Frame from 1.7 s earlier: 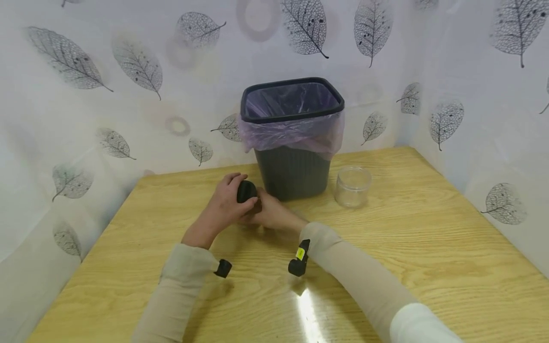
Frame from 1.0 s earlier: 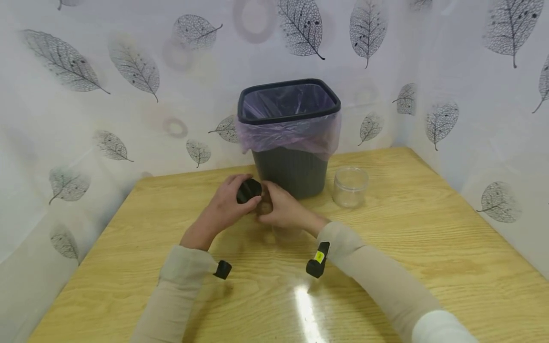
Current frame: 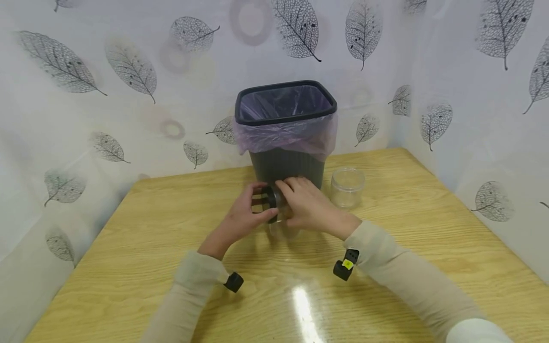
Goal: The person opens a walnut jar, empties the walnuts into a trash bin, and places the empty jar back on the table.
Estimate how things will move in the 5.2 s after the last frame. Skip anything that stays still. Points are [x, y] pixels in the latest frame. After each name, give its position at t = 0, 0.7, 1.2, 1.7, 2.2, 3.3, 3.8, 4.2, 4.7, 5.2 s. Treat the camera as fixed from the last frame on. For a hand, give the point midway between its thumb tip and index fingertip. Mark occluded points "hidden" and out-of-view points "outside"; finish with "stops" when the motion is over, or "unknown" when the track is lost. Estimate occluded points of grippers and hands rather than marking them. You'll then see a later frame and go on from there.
clear plastic jar: [283, 204] [293, 205] [293, 207] [292, 208] [289, 206] [295, 207] stops
black round jar lid: [270, 203] [281, 203] [280, 202] [281, 200] [279, 207] stops
left hand: [271, 197] [281, 194] [282, 188] [279, 188] [277, 185] [284, 197] [287, 204] stops

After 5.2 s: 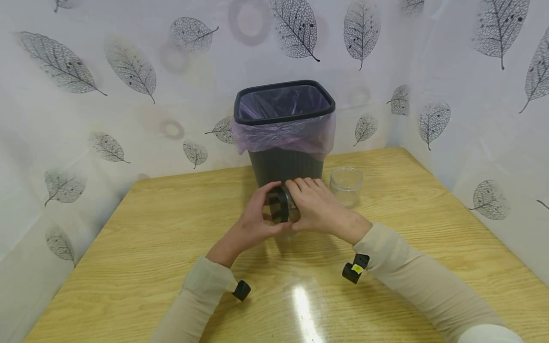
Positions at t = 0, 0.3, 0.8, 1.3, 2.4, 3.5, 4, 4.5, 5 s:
clear plastic jar: [294, 206] [294, 206] [296, 206] [295, 205] [297, 199] [308, 191] [313, 184] [316, 176] [316, 168]
black round jar lid: [279, 205] [278, 204] [281, 205] [278, 204] [256, 208] [239, 221] stops
walnuts: hidden hidden hidden hidden [302, 205] [310, 198] [315, 190] [318, 180] [318, 173]
left hand: [285, 203] [283, 202] [287, 205] [283, 203] [262, 202] [245, 218] [243, 209] [229, 172] [227, 130]
right hand: [288, 205] [287, 206] [289, 205] [289, 204] [298, 199] [310, 191] [316, 183] [320, 174] [320, 166]

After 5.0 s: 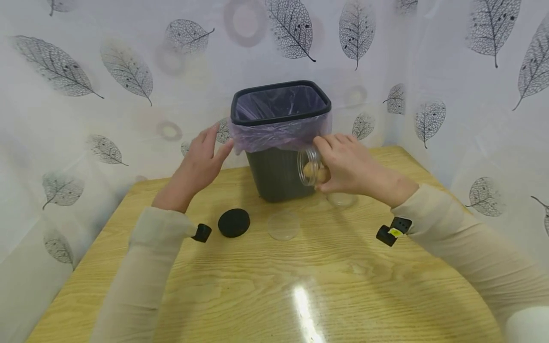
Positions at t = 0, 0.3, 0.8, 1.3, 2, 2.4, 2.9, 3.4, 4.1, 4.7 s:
clear plastic jar: [313, 168] [312, 160] [309, 144] [310, 121] [309, 87] [309, 81] [311, 81] [311, 82] [313, 86] [313, 89]
walnuts: [315, 172] [314, 167] [312, 153] [313, 131] [310, 97] [312, 90] [315, 89] [315, 89] [303, 104] hidden
left hand: [224, 131] [235, 114] [247, 100] [257, 98] [256, 102] unknown
right hand: [316, 166] [316, 160] [312, 145] [314, 123] [312, 86] [314, 78] [318, 76] [314, 74] [320, 82] [317, 82]

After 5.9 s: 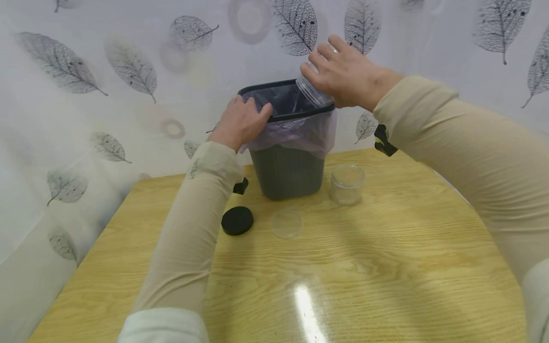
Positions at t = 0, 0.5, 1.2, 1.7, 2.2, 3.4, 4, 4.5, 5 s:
clear plastic jar: [316, 88] [316, 87] [318, 86] [323, 83] [329, 79] [362, 102] [365, 126] [372, 140] [374, 154]
right hand: [322, 82] [323, 82] [325, 83] [329, 79] [336, 78] [365, 103] [366, 129] [372, 139] [374, 150]

